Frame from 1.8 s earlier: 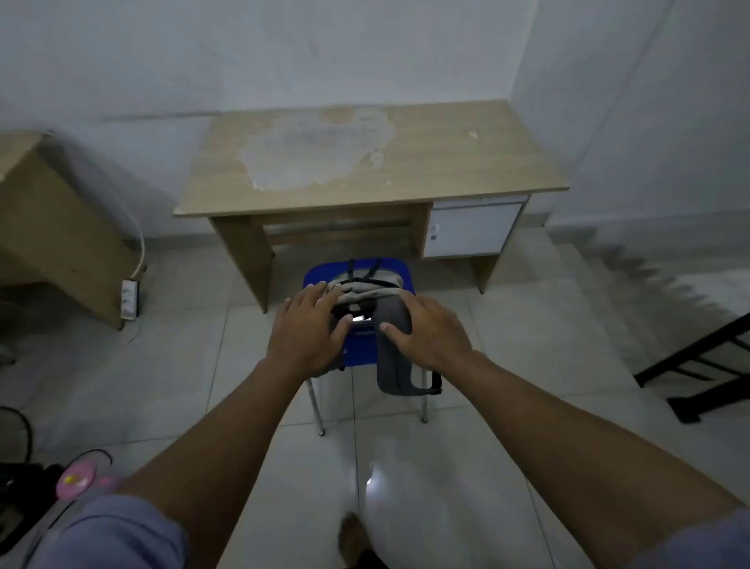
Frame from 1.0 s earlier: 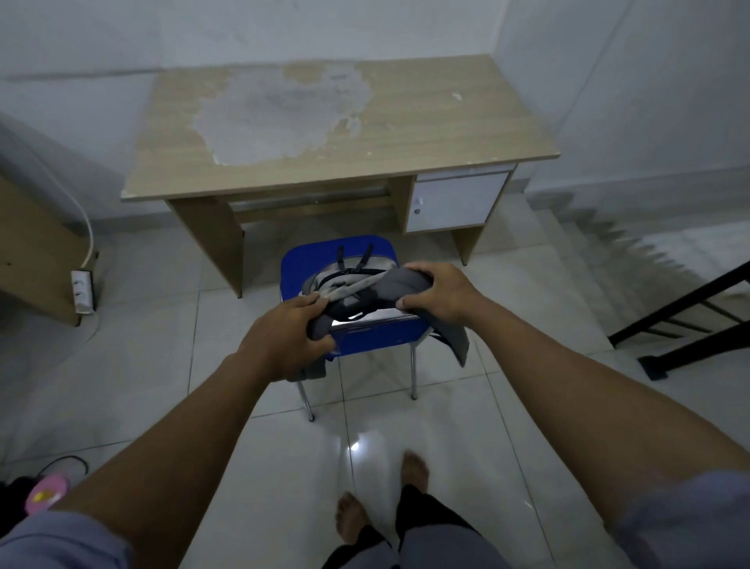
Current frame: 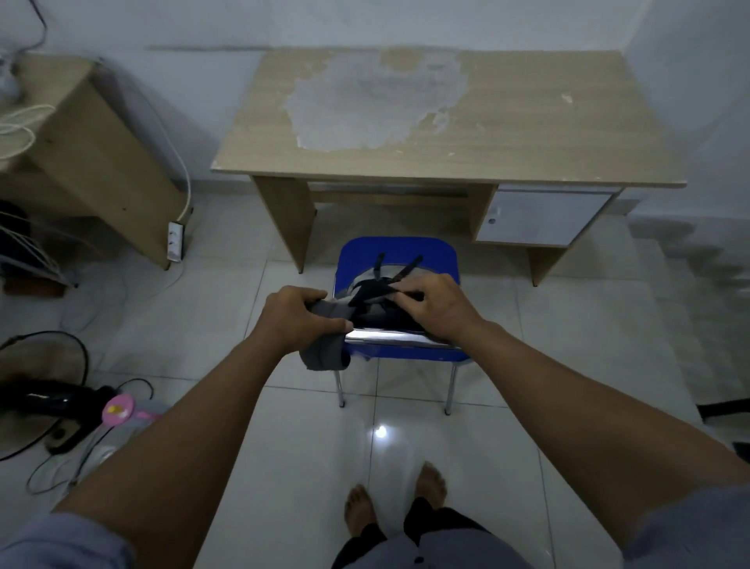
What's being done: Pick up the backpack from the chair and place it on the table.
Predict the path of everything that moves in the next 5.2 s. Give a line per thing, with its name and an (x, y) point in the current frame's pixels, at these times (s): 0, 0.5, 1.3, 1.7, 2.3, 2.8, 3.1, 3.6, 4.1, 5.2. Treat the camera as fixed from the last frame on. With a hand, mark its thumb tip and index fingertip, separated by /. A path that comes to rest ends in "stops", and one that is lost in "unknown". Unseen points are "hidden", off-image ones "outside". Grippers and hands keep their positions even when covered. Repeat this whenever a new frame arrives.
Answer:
gray printed backpack: (377, 299) (390, 273) (416, 272) (396, 280) (396, 303) (402, 276) (415, 199) (554, 79) (680, 42) (631, 18)
left hand: (352, 325)/(329, 300) (352, 261)/(339, 236) (390, 288)/(401, 224) (360, 304)/(359, 250) (387, 249)/(364, 283) (377, 236)/(364, 256) (386, 153)/(360, 178) outside/(489, 45) outside/(623, 6) outside
right hand: (395, 294)/(388, 287) (418, 230)/(413, 236) (463, 231)/(445, 265) (420, 254)/(423, 276) (409, 269)/(416, 294) (433, 254)/(436, 252) (466, 165)/(466, 165) (650, 17)/(641, 50) outside/(749, 8) outside/(669, 7)

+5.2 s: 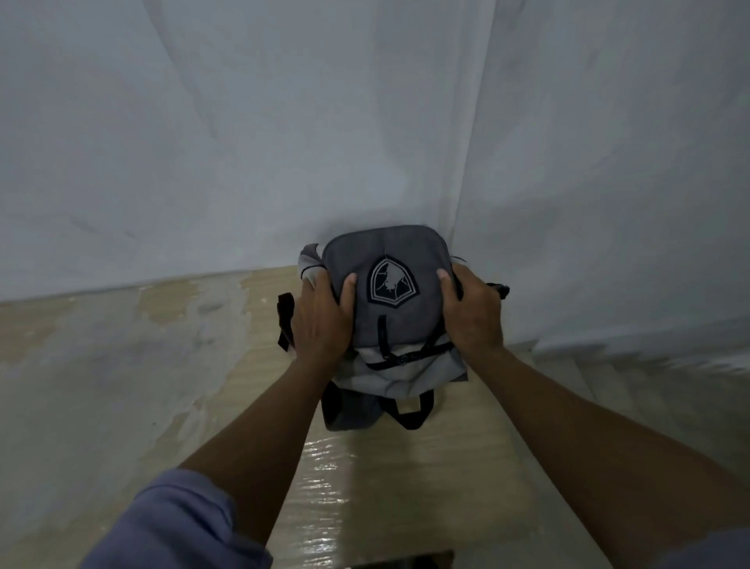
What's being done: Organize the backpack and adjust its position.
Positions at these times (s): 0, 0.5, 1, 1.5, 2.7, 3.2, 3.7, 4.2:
gray printed backpack: (389, 311) (383, 343) (387, 362) (387, 365) (385, 332) (386, 331) (374, 340) (381, 338)
left hand: (351, 276)/(330, 284) (353, 292)/(317, 285) (366, 351)/(318, 318) (446, 278)/(413, 251) (399, 227)/(391, 245) (401, 222)/(392, 233) (277, 278)/(270, 278) (285, 292)/(282, 320)
right hand: (445, 268)/(443, 277) (435, 303)/(470, 293) (425, 346)/(465, 332) (495, 300)/(486, 323) (438, 245)/(429, 253) (433, 230)/(427, 246) (311, 275)/(325, 262) (310, 286)/(320, 265)

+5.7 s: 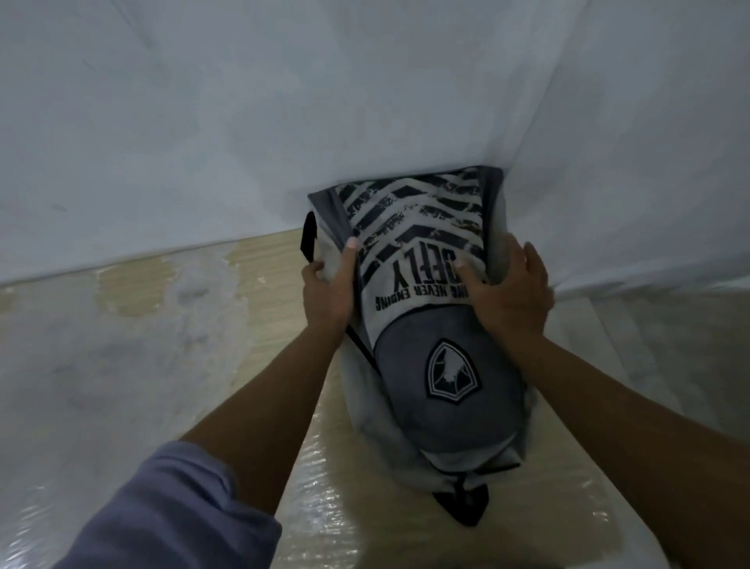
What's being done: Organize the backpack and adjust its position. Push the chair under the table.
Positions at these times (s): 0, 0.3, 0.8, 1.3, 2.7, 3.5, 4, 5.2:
gray printed backpack: (424, 323) (427, 316) (433, 309) (434, 306) (431, 338) stops
blue chair with chrome frame: hidden hidden hidden outside outside outside outside (267, 506)
left hand: (354, 240)/(328, 261) (370, 248)/(329, 248) (368, 244)/(317, 260) (403, 358)/(396, 378) outside unknown
right hand: (460, 264)/(507, 237) (466, 270)/(508, 252) (479, 258)/(513, 244) (499, 351)/(522, 346) outside unknown

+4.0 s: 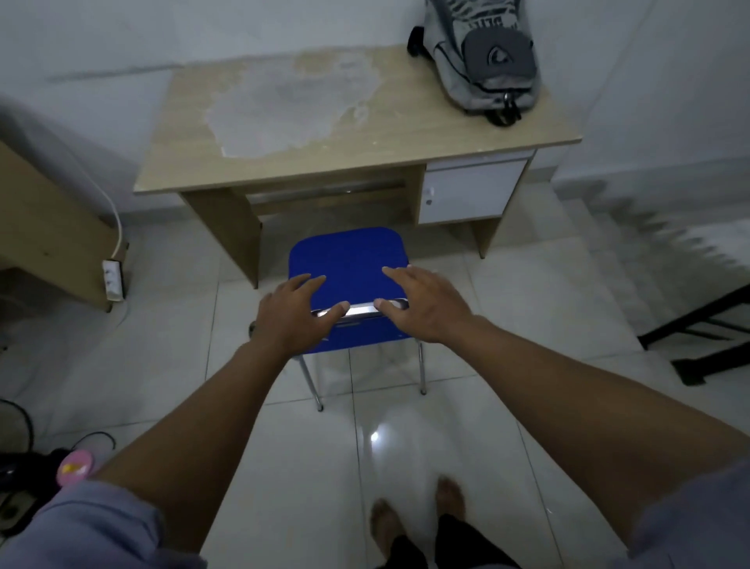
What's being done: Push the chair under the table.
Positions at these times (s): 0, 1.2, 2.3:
blue chair with chrome frame: (352, 293) (354, 256) (366, 243)
left hand: (346, 302)/(320, 274) (325, 235)/(314, 233) (333, 164)/(325, 156)
right hand: (378, 299)/(390, 264) (380, 235)/(387, 226) (374, 162)/(375, 147)

